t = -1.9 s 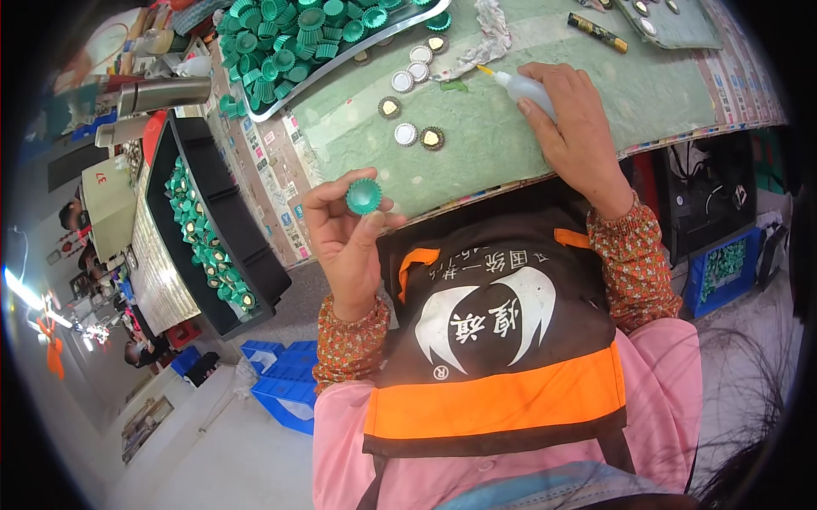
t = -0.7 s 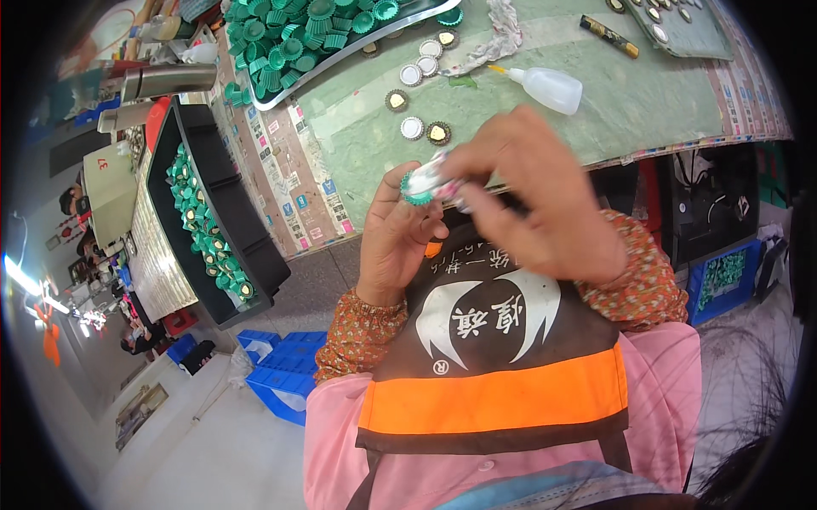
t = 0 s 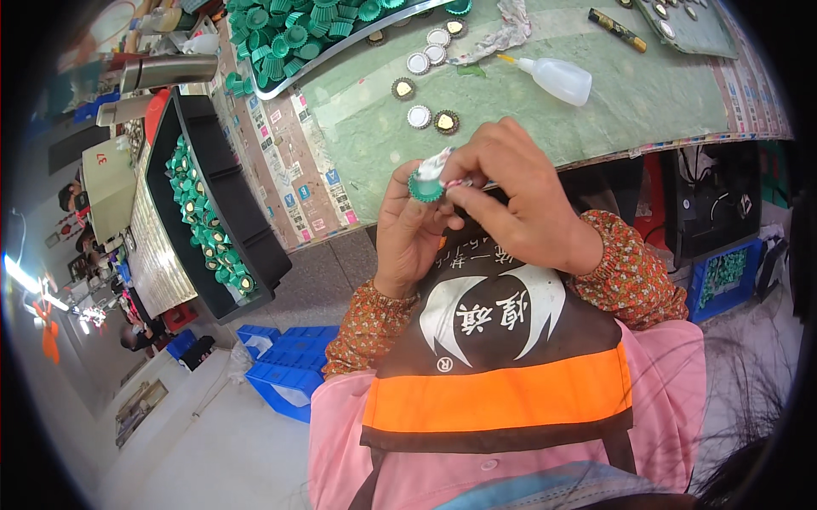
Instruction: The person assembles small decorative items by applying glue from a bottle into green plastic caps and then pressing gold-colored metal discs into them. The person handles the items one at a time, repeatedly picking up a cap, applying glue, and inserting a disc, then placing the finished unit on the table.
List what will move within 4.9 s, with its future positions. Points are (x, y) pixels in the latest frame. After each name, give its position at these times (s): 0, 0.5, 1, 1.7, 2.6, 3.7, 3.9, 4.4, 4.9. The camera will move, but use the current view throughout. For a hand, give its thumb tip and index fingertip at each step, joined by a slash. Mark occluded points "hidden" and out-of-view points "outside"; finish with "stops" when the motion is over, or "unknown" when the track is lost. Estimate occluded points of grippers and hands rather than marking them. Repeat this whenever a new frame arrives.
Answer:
green fluted plastic cap: (425, 187) (422, 186) (419, 185) (412, 191) (436, 197) (442, 193) (446, 198) (455, 212) (452, 212)
small crumpled white and pink rag: (438, 166) (433, 188) (464, 163) hidden (616, 34) (469, 173) (441, 201) stops
left hand: (417, 201)/(420, 162) (427, 210)/(412, 175) (408, 198)/(415, 161) (382, 196)/(422, 163) (407, 195)/(443, 175) (416, 193)/(451, 172) (432, 198)/(464, 181) (433, 198)/(467, 188) (425, 195)/(463, 196)
right hand: (463, 194)/(465, 182) (446, 220)/(440, 202) (479, 179)/(480, 164) (613, 32)/(621, 29) (478, 187)/(467, 165) (594, 58)/(592, 43) (471, 198)/(466, 182) (456, 194)/(452, 188) (459, 204)/(457, 184)

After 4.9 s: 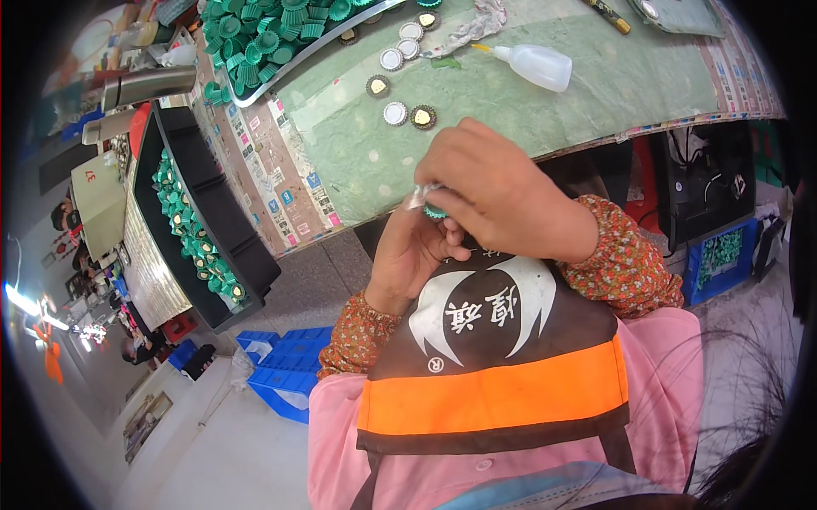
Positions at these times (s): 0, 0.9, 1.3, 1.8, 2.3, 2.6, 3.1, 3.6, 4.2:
green fluted plastic cap: (435, 209) (403, 190) (377, 191) (383, 190) (398, 193) (407, 196) (415, 203) stops
small crumpled white and pink rag: (420, 196) (621, 40) stops
brown disc with gold heart: (423, 117) (423, 117) (421, 120) (457, 137) (454, 142) (426, 197) (421, 204) stops
left hand: (406, 193)/(446, 192) (383, 207)/(406, 161) (367, 212)/(375, 164) (362, 201)/(389, 166) (381, 207)/(398, 165) (397, 210)/(408, 171) (410, 218)/(419, 178) (423, 216)/(424, 177) (420, 209)/(423, 180)
right hand: (440, 201)/(436, 181) (484, 113)/(478, 100) (444, 129)/(432, 112) (475, 145)/(477, 119) (475, 151)/(461, 128) (448, 211)/(430, 176) (442, 221)/(430, 191) (449, 224)/(443, 201) (444, 221)/(437, 196)

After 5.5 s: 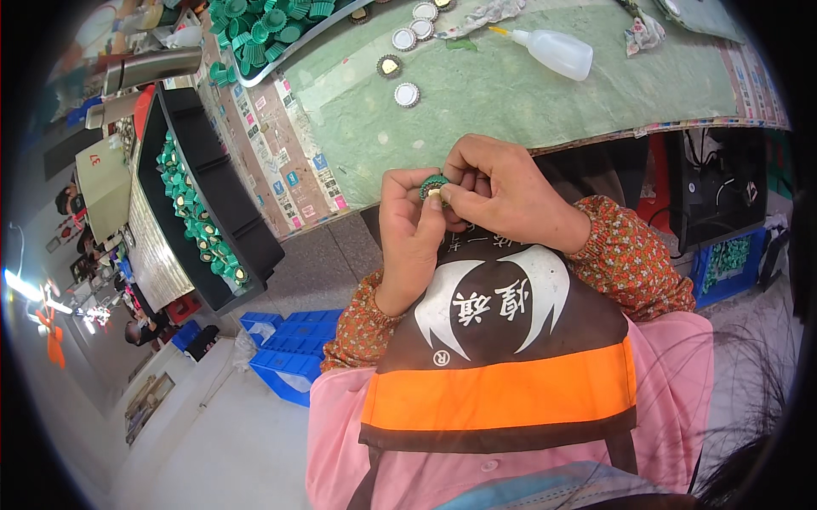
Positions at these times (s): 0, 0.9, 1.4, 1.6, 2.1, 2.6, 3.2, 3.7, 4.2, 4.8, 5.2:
green fluted plastic cap: (434, 189) (437, 185) (436, 186) (434, 186) (427, 189) (416, 195) (336, 214) (198, 219) hidden hidden hidden
brown disc with gold heart: (435, 193) (440, 186) (438, 186) (436, 186) (430, 189) (417, 193) (336, 214) (198, 219) hidden hidden hidden
handful of green plastic caps: hidden hidden hidden hidden hidden hidden hidden hidden hidden outside (308, 16)
left hand: (437, 193)/(432, 172) (450, 198)/(442, 164) (453, 200)/(442, 163) (455, 205)/(441, 165) (448, 204)/(428, 164) (433, 209)/(416, 175) (347, 233)/(336, 186) (209, 219)/(187, 212) (299, 137)/(256, 96) outside outside
right hand: (453, 193)/(462, 181) (452, 178)/(468, 180) (441, 180)/(459, 183) (438, 180)/(457, 185) (435, 183)/(449, 187) (412, 174)/(443, 183) (432, 131)/(441, 159) (447, 139)/(456, 163) (471, 136)/(477, 155) (475, 134)/(490, 139) (492, 114)/(503, 120)

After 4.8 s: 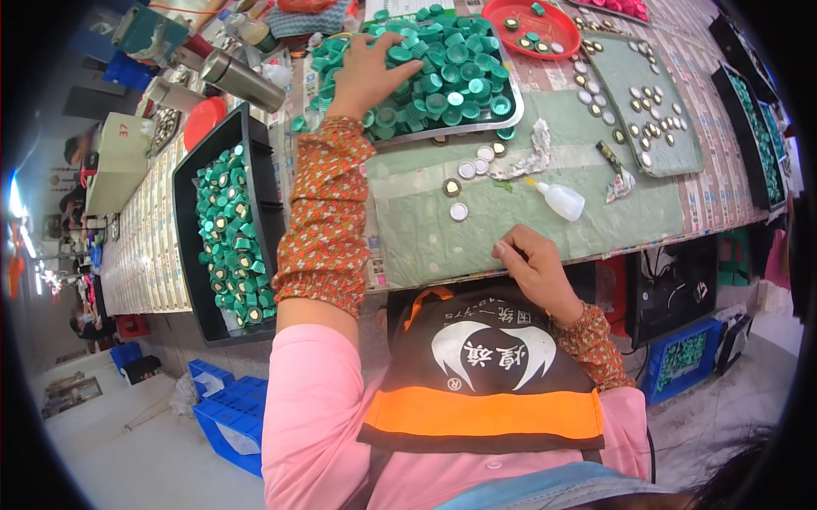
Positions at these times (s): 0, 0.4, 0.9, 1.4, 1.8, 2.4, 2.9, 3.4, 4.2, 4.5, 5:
pale green rectangular tray: (643, 105) (643, 105) (643, 105) (643, 105) (643, 105) (643, 105) (643, 105) (643, 105) (645, 121) (642, 116) (680, 132)
handful of green plastic caps: (393, 54) (398, 116) (413, 171) (402, 172) stops
left hand: (419, 66)/(399, 40) (410, 106)/(409, 94) (411, 193)/(429, 165) (423, 211)/(426, 178) (426, 211)/(417, 185) (433, 203)/(433, 181) (434, 204)/(434, 186) (427, 203)/(429, 187) (432, 196)/(425, 182) stops
right hand: (500, 249)/(507, 254) (515, 237)/(520, 242) (663, 120)/(684, 115) (620, 80)/(624, 70) (580, 14)/(600, 7) (588, 31)/(591, 22) (582, 30)/(591, 30) (591, 26)/(598, 34) (701, 150)/(710, 164) (682, 179)/(684, 193) (738, 185)/(744, 192)

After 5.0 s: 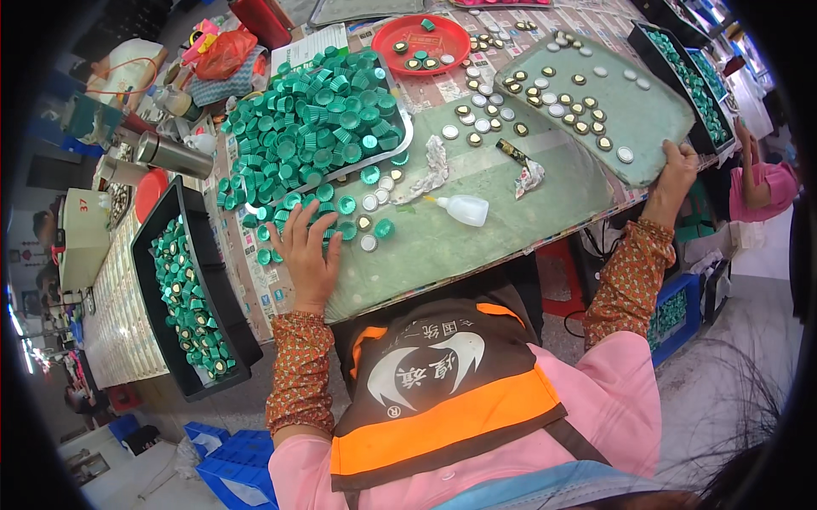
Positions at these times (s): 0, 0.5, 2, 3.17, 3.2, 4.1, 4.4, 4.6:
pale green rectangular tray: (594, 105) (569, 101) (243, 196) (227, 274) (228, 272) (255, 236) (266, 242) (286, 202)
handful of gold and white discs: (525, 25) (525, 25) (525, 25) (500, 35) (499, 33) hidden hidden hidden
left hand: (340, 231)/(333, 218) (339, 230)/(334, 216) (230, 309)/(235, 274) (238, 360)/(243, 330) (238, 365)/(240, 334) (252, 362)/(251, 314) (257, 373)/(259, 321) (280, 362)/(285, 302)
right hand: (667, 139)/(677, 144) (658, 123)/(676, 117) (603, 93)/(625, 85) (493, 47)/(495, 47) (494, 46)/(496, 47) (493, 62)/(500, 67) (435, 256)/(435, 223) (457, 260)/(443, 213)

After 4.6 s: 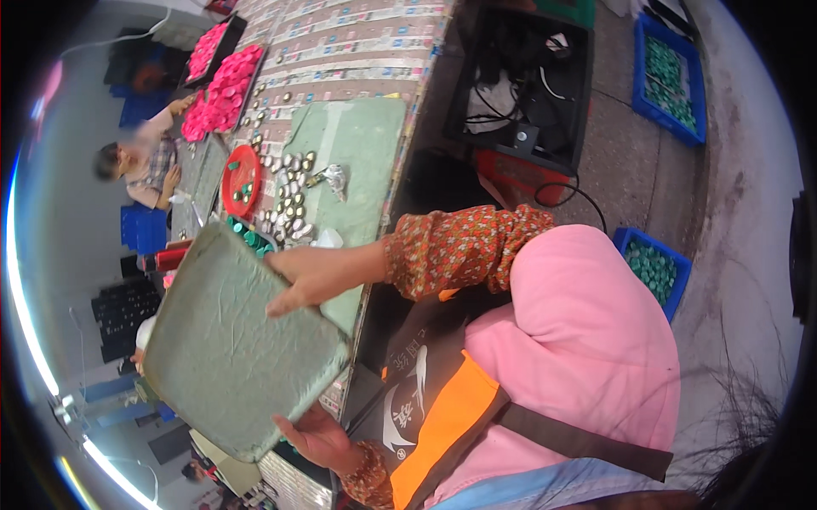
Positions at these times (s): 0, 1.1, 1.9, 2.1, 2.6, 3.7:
pale green rectangular tray: (245, 342) (366, 45) (346, 55) stops
left hand: (272, 421)/(268, 390) (376, 165)/(376, 135) (339, 114)/(337, 108) (305, 118)/(303, 112) stops
right hand: (272, 313)/(269, 289) (398, 29)/(407, 42) (408, 4)/(427, 13) outside outside outside

